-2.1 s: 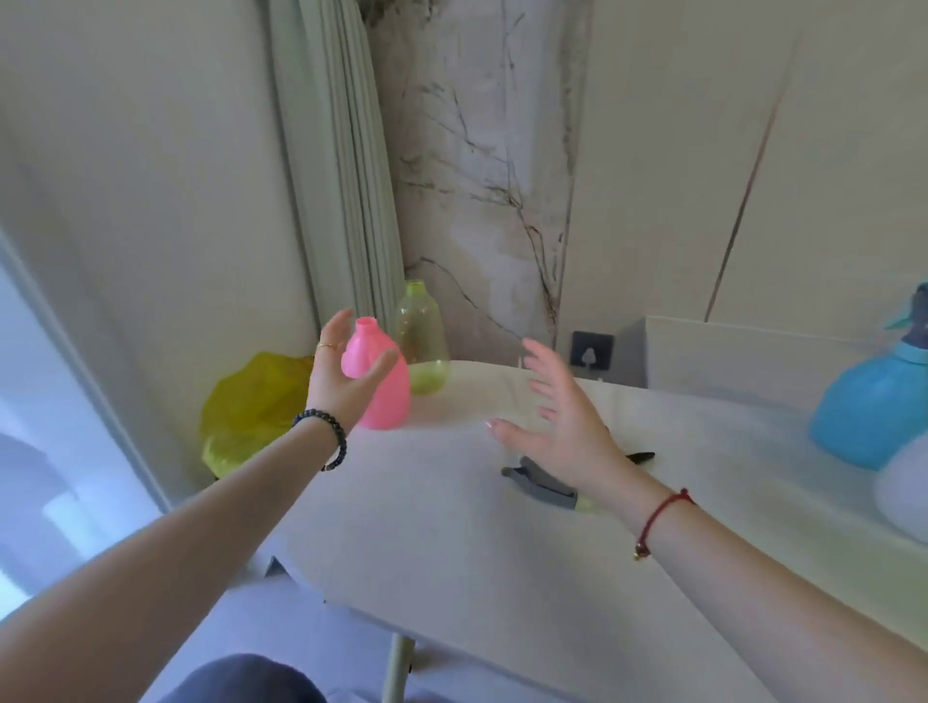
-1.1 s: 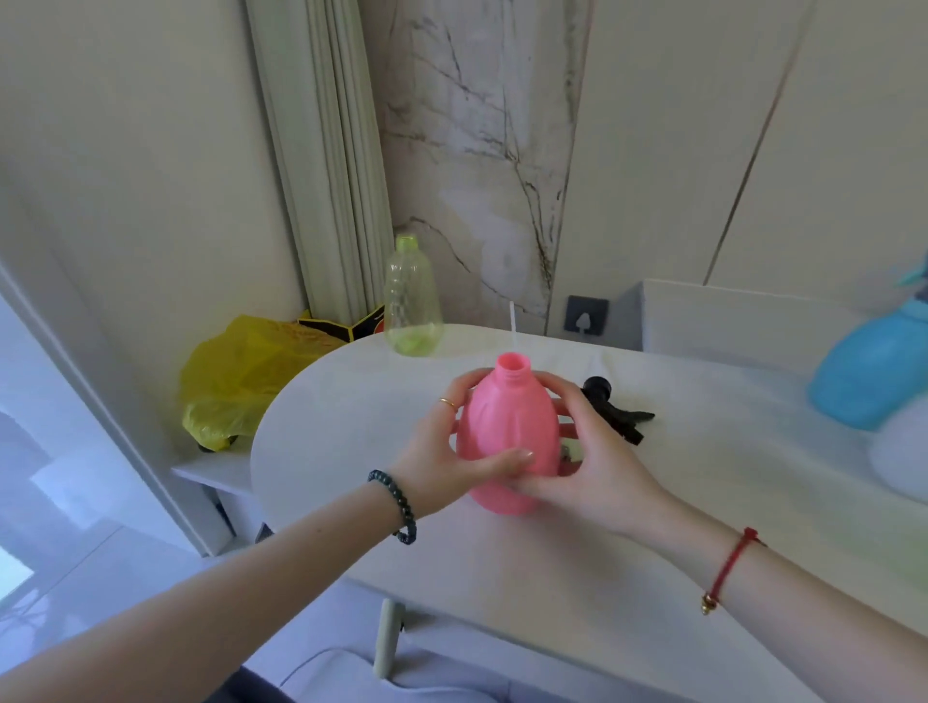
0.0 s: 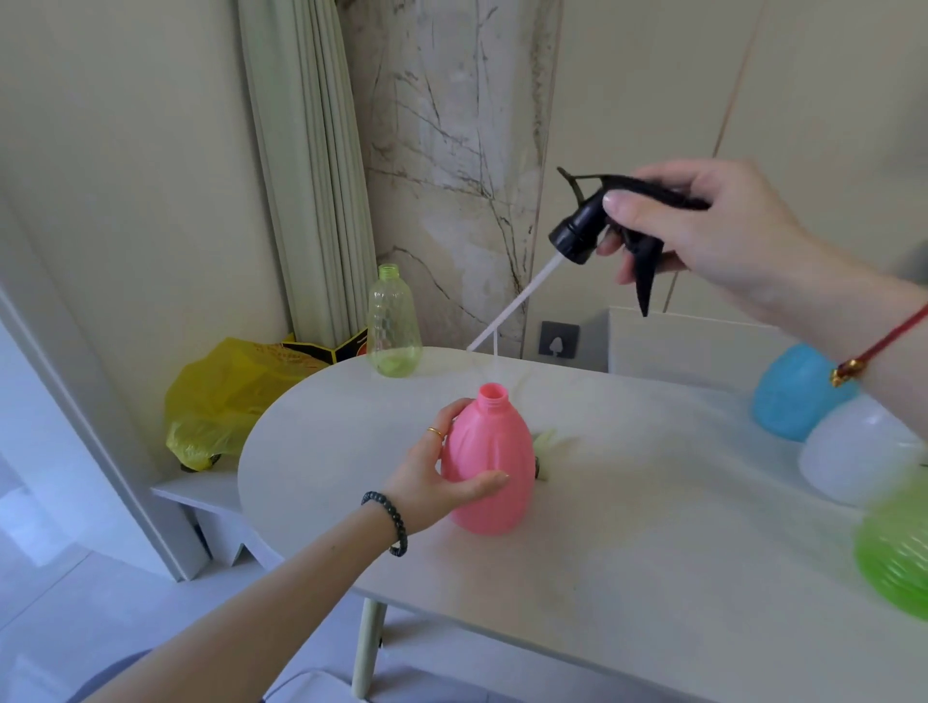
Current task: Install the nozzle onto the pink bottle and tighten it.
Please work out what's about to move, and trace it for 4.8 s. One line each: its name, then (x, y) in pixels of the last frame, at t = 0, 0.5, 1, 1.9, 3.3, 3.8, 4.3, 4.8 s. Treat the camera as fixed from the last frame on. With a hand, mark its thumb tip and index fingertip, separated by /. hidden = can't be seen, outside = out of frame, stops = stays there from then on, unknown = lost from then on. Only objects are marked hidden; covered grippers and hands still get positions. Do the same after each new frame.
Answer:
pink plastic bottle: (490, 462) (489, 464) (488, 465) (486, 466) (490, 465) (492, 465) (497, 472) (558, 441)
black spray nozzle: (621, 217) (585, 219) (498, 346) (505, 381) (473, 361) (475, 357) (510, 359) (573, 340)
left hand: (507, 474)/(480, 398) (507, 470)/(478, 400) (506, 470)/(478, 401) (508, 470)/(479, 401) (509, 469)/(479, 401) (508, 471)/(477, 399) (471, 461)/(468, 410) (560, 445)/(536, 384)
right hand: (603, 195)/(595, 208) (561, 206)/(559, 222) (492, 357)/(477, 354) (510, 342)/(447, 337) (465, 354)/(517, 363) (470, 345)/(516, 357) (548, 380)/(538, 361) (522, 474)/(582, 390)

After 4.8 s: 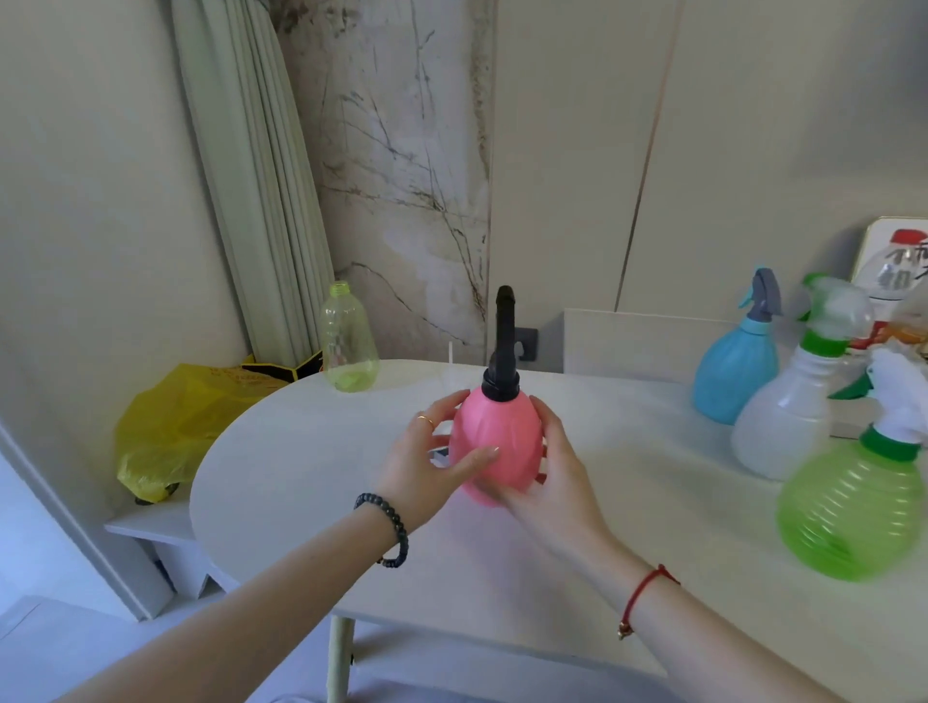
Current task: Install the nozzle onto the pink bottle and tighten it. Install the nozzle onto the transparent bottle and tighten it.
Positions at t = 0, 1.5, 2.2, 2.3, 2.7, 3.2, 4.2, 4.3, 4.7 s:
pink plastic bottle: (497, 442) (646, 379) stops
black spray nozzle: (503, 345) (668, 298) stops
transparent pale green bottle: (347, 339) (347, 339) (341, 366) (348, 396) (409, 449) (430, 451) stops
gray and pale green spray nozzle: (486, 460) (486, 460) (486, 460) (462, 451) (524, 348) (596, 145) (455, 280) (439, 315) (422, 348)
left hand: (497, 445)/(473, 389) (333, 309)/(296, 282) (350, 358)/(344, 330) (359, 387)/(349, 349) (423, 444)/(403, 394) (445, 449)/(425, 400) stops
right hand: (462, 476)/(518, 392) (363, 351)/(399, 289) (412, 424)/(400, 361) (443, 475)/(426, 416) (500, 353)/(489, 335) (522, 141)/(515, 145) (438, 327)/(420, 293) (433, 359)/(404, 327) (428, 385)/(394, 365)

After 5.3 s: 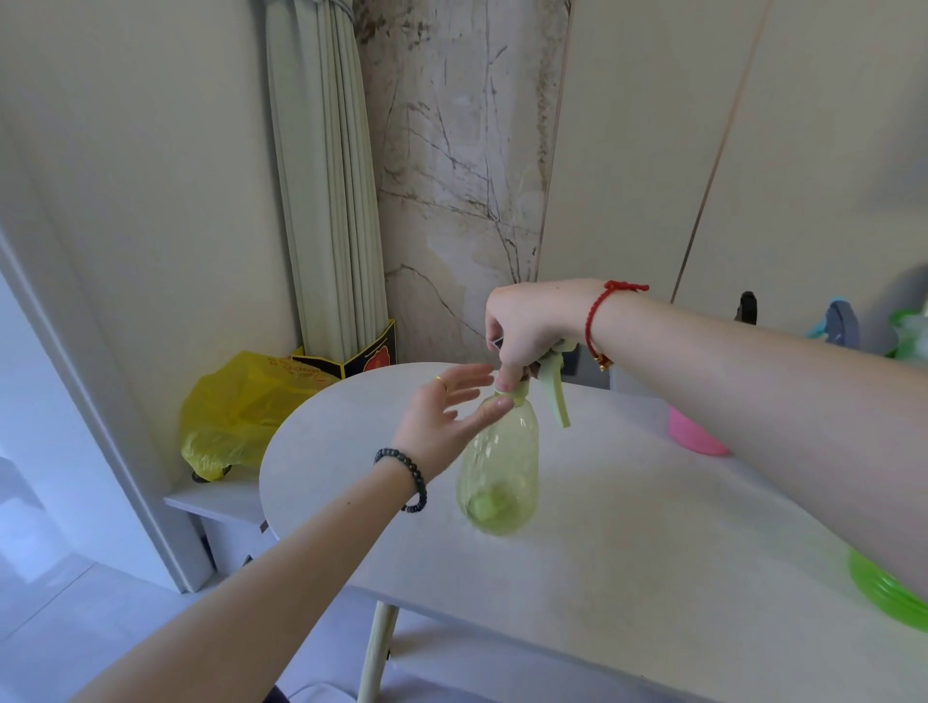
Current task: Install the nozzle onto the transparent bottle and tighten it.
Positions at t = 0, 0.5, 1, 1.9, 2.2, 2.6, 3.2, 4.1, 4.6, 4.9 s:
gray and pale green spray nozzle: (539, 362) (526, 362) (511, 372) (492, 349) stops
left hand: (516, 406)/(499, 370) (522, 390)/(511, 368) (571, 350)/(549, 314) (492, 343)/(517, 329) stops
right hand: (494, 389)/(509, 364) (520, 386)/(501, 368) (483, 392)/(510, 384) (480, 373)/(481, 375) (469, 377)/(484, 373) (479, 377)/(480, 372) (466, 381)/(497, 374) (474, 381)/(490, 374) (487, 377)/(475, 370) (478, 381)/(479, 372)

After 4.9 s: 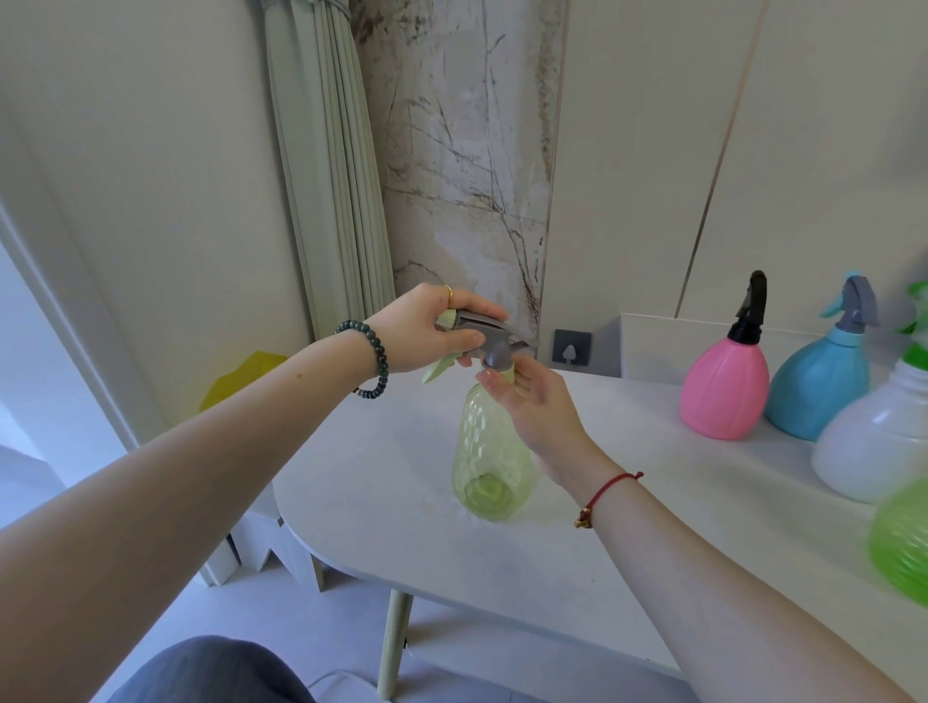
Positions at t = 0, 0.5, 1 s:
transparent pale green bottle: (493, 448) (504, 455) (609, 432)
gray and pale green spray nozzle: (484, 339) (490, 341) (631, 319)
left hand: (485, 335)/(511, 317) (452, 445)/(437, 413) (616, 448)/(585, 409)
right hand: (477, 370)/(477, 361) (490, 488)/(530, 394) (559, 476)/(622, 418)

